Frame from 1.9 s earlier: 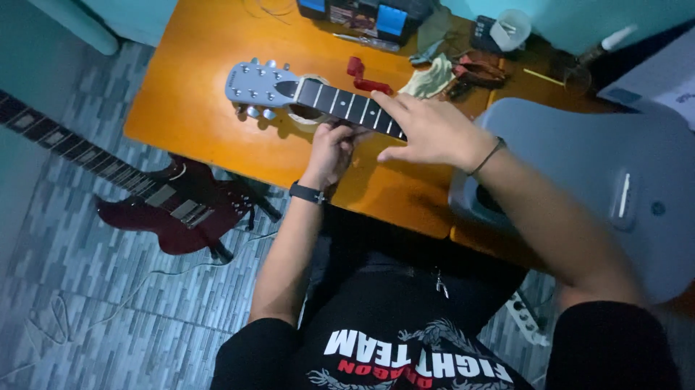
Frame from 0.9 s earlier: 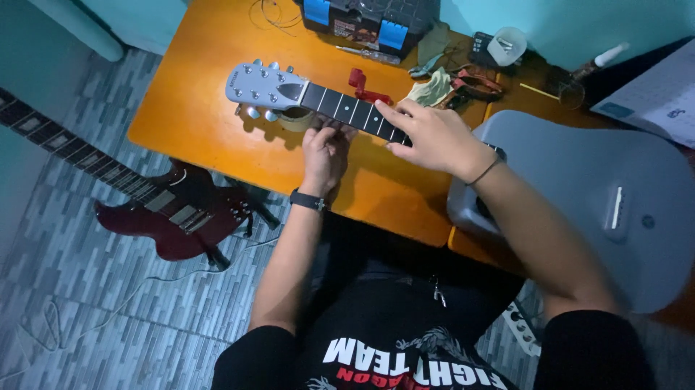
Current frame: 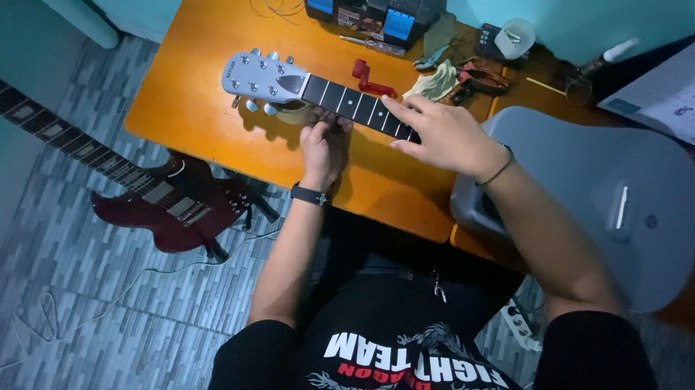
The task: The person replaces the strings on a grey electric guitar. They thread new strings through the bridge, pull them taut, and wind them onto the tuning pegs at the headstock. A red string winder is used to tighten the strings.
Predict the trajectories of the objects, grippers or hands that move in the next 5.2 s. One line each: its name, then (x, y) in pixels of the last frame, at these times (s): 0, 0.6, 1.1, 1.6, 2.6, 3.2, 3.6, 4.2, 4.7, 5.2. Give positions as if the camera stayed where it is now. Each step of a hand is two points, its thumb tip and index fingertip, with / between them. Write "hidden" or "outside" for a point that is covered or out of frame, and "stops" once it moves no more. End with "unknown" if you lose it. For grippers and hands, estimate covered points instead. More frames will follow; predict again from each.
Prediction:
metal guitar string: hidden hidden outside outside (388, 27) (444, 185) (443, 212) (515, 265) (529, 287) (532, 287)
left hand: (334, 118)/(335, 119) (344, 111)/(341, 111) (348, 131)/(346, 135) (350, 130)/(345, 137) (352, 130)/(345, 135) (385, 157)/(387, 165) (427, 202)/(442, 210) (499, 259)/(506, 251) (513, 275)/(523, 266) (519, 283)/(530, 274)
right hand: (395, 144)/(383, 102) (389, 146)/(383, 100) (385, 13)/(392, 0) (374, 13)/outside (381, 28)/(387, 21) (461, 190)/(464, 185) (461, 247)/(467, 217) (529, 267)/(528, 255) (544, 283)/(543, 269) (543, 285)/(542, 278)

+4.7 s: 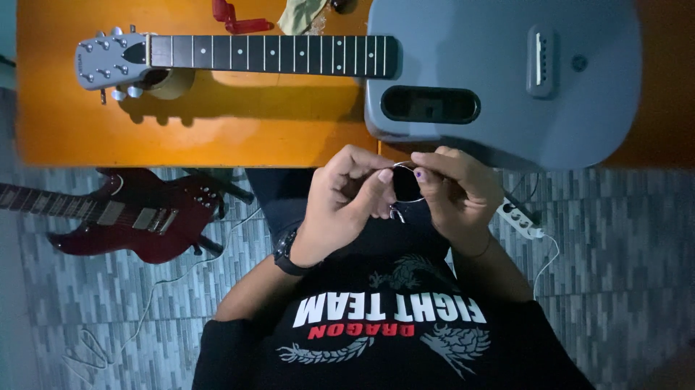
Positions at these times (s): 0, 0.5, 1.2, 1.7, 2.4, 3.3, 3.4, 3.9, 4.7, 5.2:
metal guitar string: (405, 182) (405, 181) (402, 172) (403, 167) (384, 171) (398, 160) (396, 142) (394, 121) (400, 135) (427, 97)
left hand: (383, 175)/(392, 163) (382, 182)/(393, 168) (382, 191)/(388, 159) (380, 184)/(376, 146) (365, 165)/(383, 167) (364, 143)/(369, 127) (355, 133)/(359, 119) (320, 123)/(330, 115) (368, 121)/(384, 91) (152, 66)/(185, 89)
right hand: (423, 173)/(417, 158) (422, 175)/(418, 168) (435, 172)/(432, 165) (417, 164)/(410, 149) (390, 166)/(391, 150) (419, 160)/(416, 156) (424, 164)/(424, 157) (444, 124)/(462, 117) (414, 158)/(415, 150) (690, 113)/outside

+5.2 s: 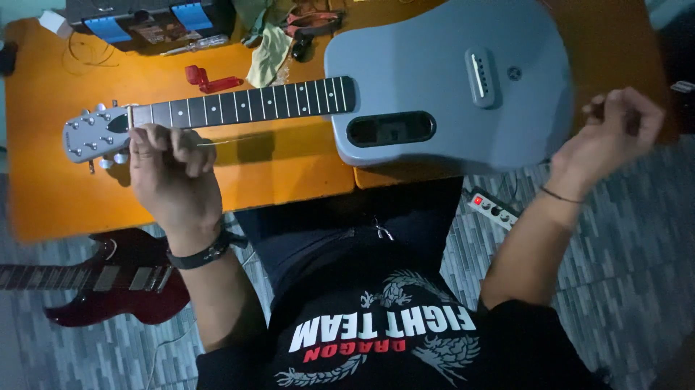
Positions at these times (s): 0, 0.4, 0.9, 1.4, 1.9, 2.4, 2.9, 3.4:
metal guitar string: (380, 121) (420, 108) (461, 92) (455, 77) (495, 68) (497, 60) (489, 53) (469, 52)
left hand: (132, 133)/(163, 148) (198, 99)/(222, 104) (292, 69)/(308, 75) (472, 98)/(476, 104) (498, 74)/(498, 91) (492, 55)/(493, 53) (482, 60)/(481, 51) (468, 59)/(464, 57)
right hand: (613, 100)/(622, 98) (616, 90)/(622, 89) (629, 94)/(635, 75) (471, 80)/(460, 70) (502, 84)/(500, 61) (515, 65)/(514, 66) (504, 71)/(502, 57) (507, 75)/(506, 69)

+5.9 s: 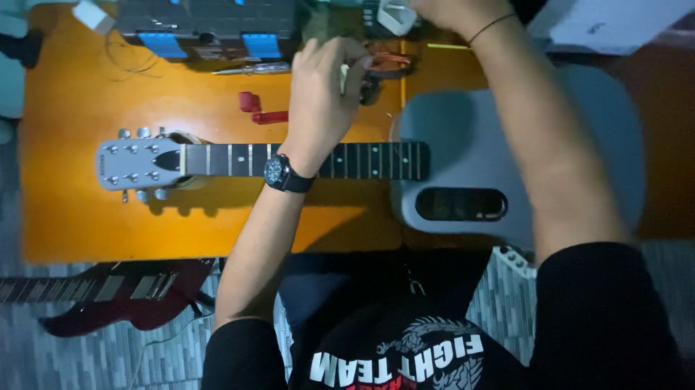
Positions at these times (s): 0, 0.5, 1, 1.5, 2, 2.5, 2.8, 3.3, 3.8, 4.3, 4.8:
metal guitar string: (364, 63) (517, 117) (562, 123) (550, 127) stops
white bridge pin: hidden (629, 113) (636, 142) (625, 145) (612, 143) (606, 144) (590, 141) hidden hidden hidden hidden
left hand: (361, 60)/(362, 63) (517, 111)/(517, 111) (573, 120)/(572, 121) (549, 119)/(551, 118) (549, 118)/(555, 117) (543, 123)/(549, 123) (544, 123)/(544, 124) (541, 121)/(549, 123) (544, 121)/(551, 120) (525, 126)/(540, 121) (539, 125)/(552, 119)

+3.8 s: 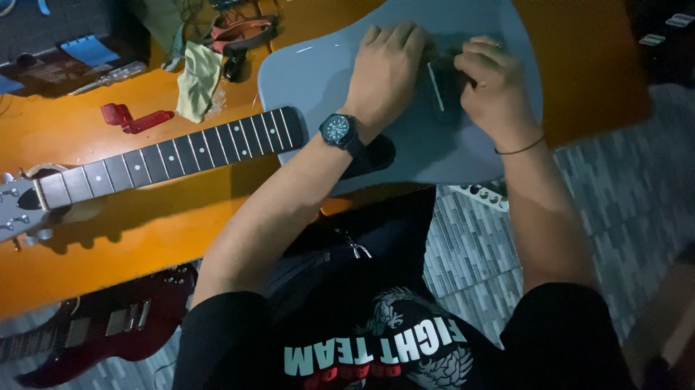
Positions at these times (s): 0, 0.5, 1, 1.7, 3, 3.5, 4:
metal guitar string: (427, 51) (428, 51) (430, 52) (431, 54) (350, 67) (130, 127) (28, 174)
white bridge pin: hidden hidden hidden (436, 68) hidden hidden (425, 80)
left hand: (419, 49)/(426, 46) (410, 61)/(421, 51) (422, 55)/(430, 44) (421, 53)/(428, 39) (326, 65)/(333, 63) (35, 138)/(28, 118) unknown
right hand: (469, 65)/(457, 68) (465, 71)/(459, 73) (464, 71)/(459, 79) (449, 66)/(453, 59) (457, 49)/(438, 43) (246, 102)/(235, 83) (32, 171)/(34, 171)

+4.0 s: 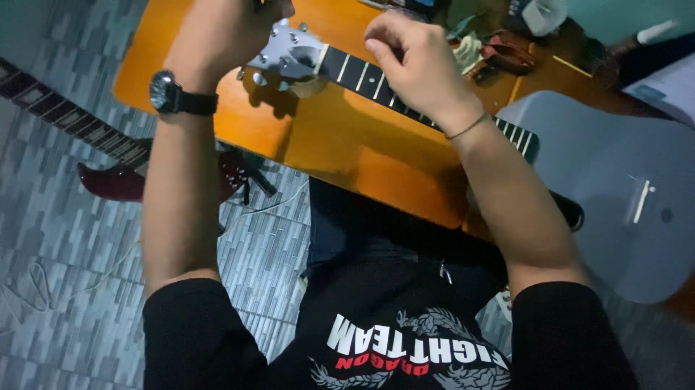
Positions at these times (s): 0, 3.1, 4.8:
metal guitar string: (364, 39) (319, 38) (311, 39)
right hand: (370, 40)/(368, 40) (332, 40)/(336, 31) (322, 38)/(320, 38)

